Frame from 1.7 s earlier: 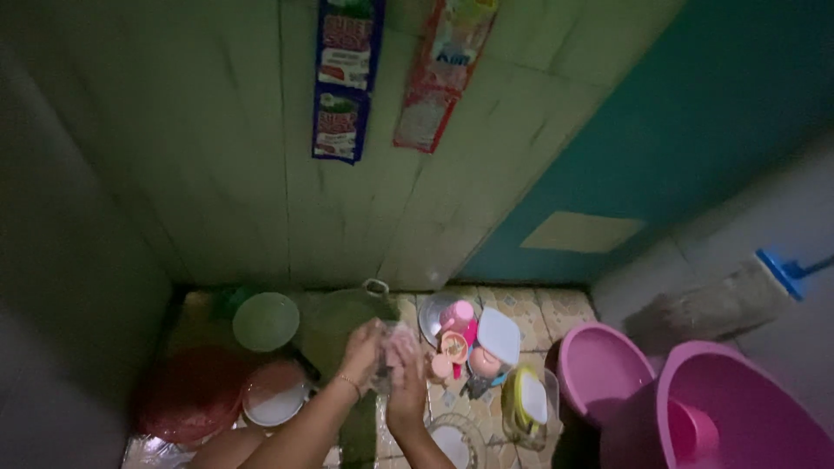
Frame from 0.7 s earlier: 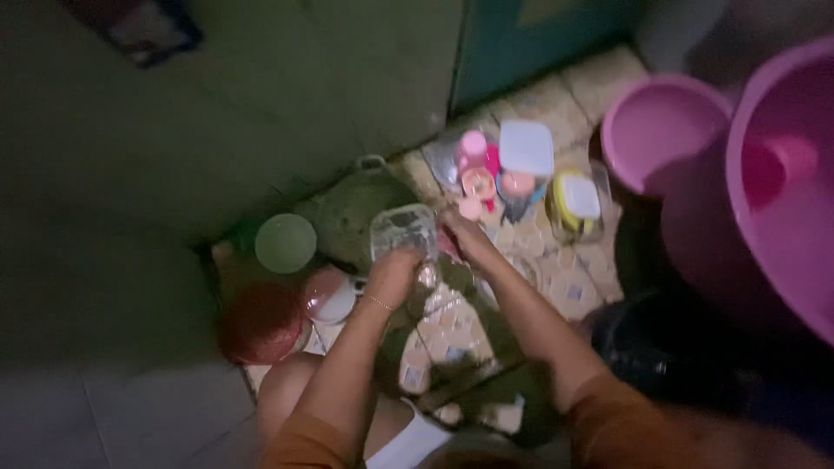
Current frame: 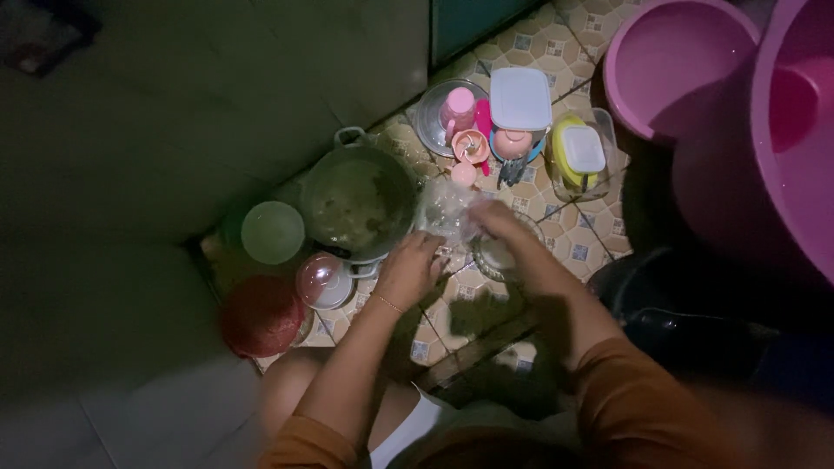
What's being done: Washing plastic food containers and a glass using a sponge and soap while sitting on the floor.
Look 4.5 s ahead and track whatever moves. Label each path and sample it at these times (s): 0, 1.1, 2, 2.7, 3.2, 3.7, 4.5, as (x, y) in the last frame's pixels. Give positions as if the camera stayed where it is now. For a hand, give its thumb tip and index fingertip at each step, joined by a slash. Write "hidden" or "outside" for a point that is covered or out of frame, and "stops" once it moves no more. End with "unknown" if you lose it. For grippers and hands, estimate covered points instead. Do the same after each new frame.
clear square plastic container: (451, 208) (525, 177) (539, 180) (548, 198) stops
pink sponge: (474, 221) (532, 202) (528, 211) (664, 193) (662, 223) (652, 215) (667, 216)
clear round ribbed cup: hidden hidden hidden (256, 373) (264, 348) (269, 331) (298, 321)
left hand: (443, 263)/(444, 244) (459, 273)/(457, 250) (462, 240)/(457, 224) (314, 203)/(297, 181) (321, 307)/(314, 302) (292, 319)/(282, 315) (320, 314)/(321, 316)
right hand: (465, 214)/(470, 223) (544, 182)/(548, 185) (525, 171)/(531, 180) (673, 182)/(683, 169) (661, 214)/(676, 211) (657, 209)/(665, 202) (669, 210)/(680, 198)

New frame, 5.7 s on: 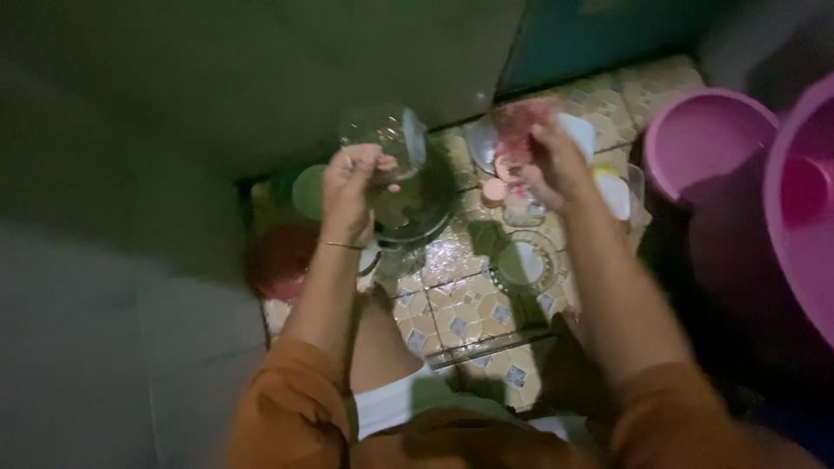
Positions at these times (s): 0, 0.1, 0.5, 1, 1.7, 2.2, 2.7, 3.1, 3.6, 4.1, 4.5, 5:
pink sponge: (524, 130) (516, 137) (486, 154) (452, 184) (490, 203) (497, 224) (497, 224) (489, 225) (495, 230) hidden hidden hidden
clear round ribbed cup: (384, 141) (401, 147) (428, 171) (417, 183) (433, 187) (451, 208) (453, 219) (457, 225) (464, 224) (475, 199) (477, 172) (469, 178)
left hand: (369, 153)/(376, 152) (384, 159)/(389, 159) (415, 182)/(419, 186) (411, 187)/(414, 192) (445, 219)/(442, 213) (441, 237)/(445, 236) (442, 206)/(417, 173) (442, 226)/(446, 189) (456, 229)/(449, 178) (473, 239)/(470, 227) (485, 252)/(479, 246) (482, 232)/(474, 219)
right hand: (533, 126)/(525, 109) (526, 136)/(517, 121) (482, 155)/(477, 137) (450, 184)/(443, 171) (488, 172)/(477, 185) (478, 198)/(475, 210) (470, 216)/(458, 205) (474, 224)/(455, 202) (478, 219)/(464, 215) (491, 196)/(491, 180) (475, 175)/(488, 157) (479, 181)/(485, 168)

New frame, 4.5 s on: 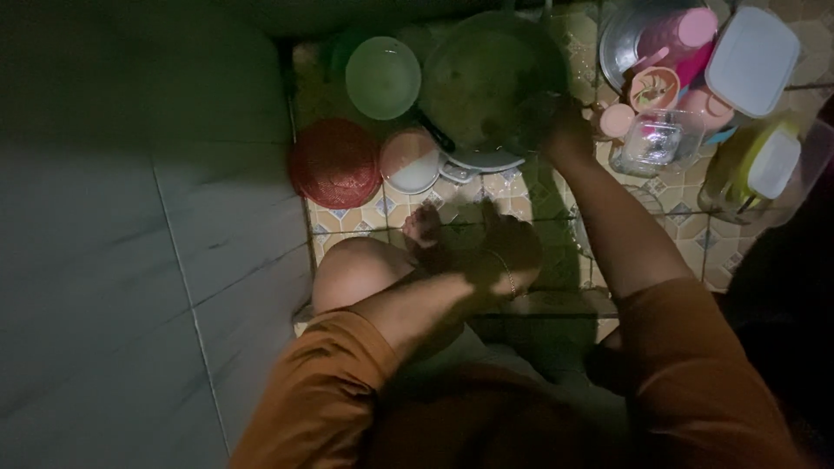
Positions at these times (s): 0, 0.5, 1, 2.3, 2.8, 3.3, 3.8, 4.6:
pink sponge: hidden hidden hidden (819, 229) (811, 259) (803, 286) (795, 311) (773, 312)
clear round ribbed cup: (543, 124) (528, 126) (490, 165) (383, 146) (377, 151) (381, 153) (378, 151) (371, 147)
left hand: (529, 246)/(523, 233) (533, 219)/(526, 197) (476, 170)/(468, 124) (383, 145)/(375, 116) (371, 158)/(365, 137) (376, 165)/(371, 142) (379, 163)/(373, 142) (375, 155)/(368, 139)
right hand: (534, 120)/(556, 97) (534, 127)/(547, 111) (494, 158)/(483, 151) (782, 240)/(778, 242) unknown

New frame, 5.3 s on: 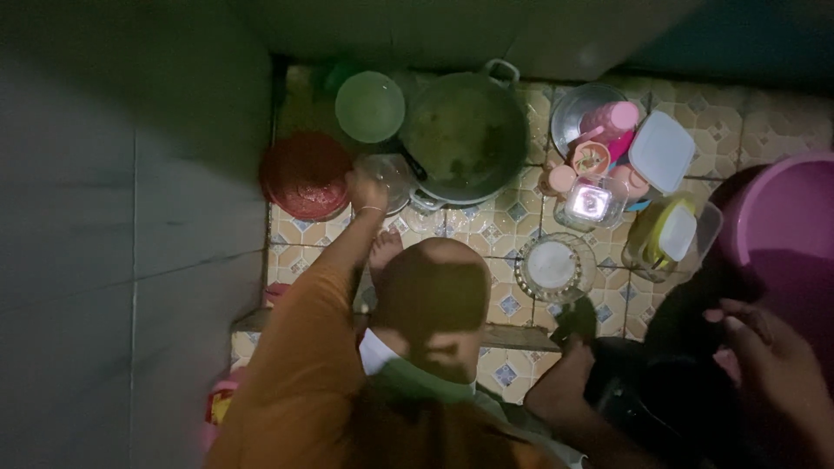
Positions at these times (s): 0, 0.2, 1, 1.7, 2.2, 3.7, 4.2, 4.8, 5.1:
pink sponge: (730, 361) (723, 362) (737, 374) (739, 379) (739, 375) (681, 329) (623, 258) (569, 259) (565, 276)
clear round ribbed cup: (383, 180) (396, 167) (388, 146) (368, 145) (321, 97) (492, 172) (503, 186) (487, 183) (495, 182)
left hand: (387, 173)/(372, 165) (384, 165)/(379, 154) (375, 153)/(376, 142) (366, 143)/(361, 135) (316, 90)/(300, 72) (470, 186)/(478, 139) (484, 203)/(496, 184) (457, 185)/(464, 155) (474, 181)/(485, 171)
right hand: (735, 322)/(726, 308) (727, 322)/(719, 307) (747, 335)/(736, 320) (751, 338)/(736, 322) (743, 329)/(730, 322) (691, 329)/(682, 299) (614, 259)/(628, 254) (565, 244)/(572, 245) (567, 252)/(569, 255)

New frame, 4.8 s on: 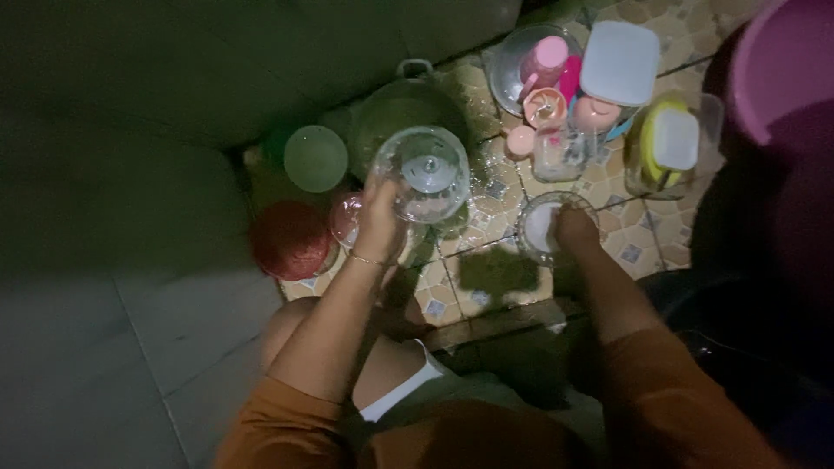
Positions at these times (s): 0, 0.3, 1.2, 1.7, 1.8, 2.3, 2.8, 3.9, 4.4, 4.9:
pink sponge: (558, 228) (555, 245) (518, 164) (475, 177) (488, 158) (462, 166) (466, 159) (437, 186) (493, 165) (548, 189)
clear round ribbed cup: (422, 173) (429, 170) (470, 163) (451, 145) (455, 154) (452, 171) (448, 164) (436, 181) (435, 157) (427, 156)
left hand: (393, 181)/(397, 155) (407, 174)/(419, 164) (448, 166)/(453, 143) (439, 166)/(433, 137) (446, 171)/(450, 149) (446, 181)/(446, 143) (455, 169)/(454, 157) (441, 166)/(443, 157) (428, 171)/(429, 148) (415, 156)/(427, 144)
right hand: (549, 214)/(557, 214) (549, 221)/(554, 224) (537, 160)/(515, 126) (488, 203)/(493, 150) (487, 174)/(494, 127) (468, 183)/(467, 141) (473, 167)/(468, 140) (442, 184)/(437, 154) (496, 155)/(487, 146) (550, 179)/(552, 188)

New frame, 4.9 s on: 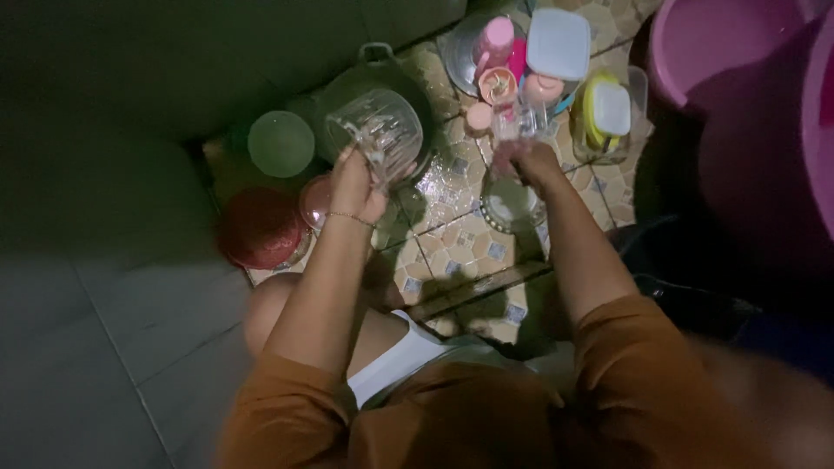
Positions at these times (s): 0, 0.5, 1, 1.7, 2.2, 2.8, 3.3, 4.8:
pink sponge: (509, 159) (536, 184) (526, 195) (462, 122) (417, 149) (429, 130) (434, 132) (449, 137)
clear round ribbed cup: (379, 135) (362, 150) (371, 154) (418, 134) (414, 159) (421, 166) (417, 168) (422, 149)
left hand: (367, 137)/(378, 124) (353, 155)/(367, 142) (363, 160)/(368, 148) (413, 151)/(411, 138) (417, 155)/(418, 151) (420, 155)/(424, 150) (412, 162)/(418, 145) (405, 155)/(407, 126)
right hand: (511, 149)/(514, 158) (535, 183)/(543, 178) (524, 179)/(531, 184) (471, 133)/(469, 121) (421, 149)/(413, 121) (437, 126)/(426, 118) (441, 135)/(424, 125) (450, 150)/(440, 108)

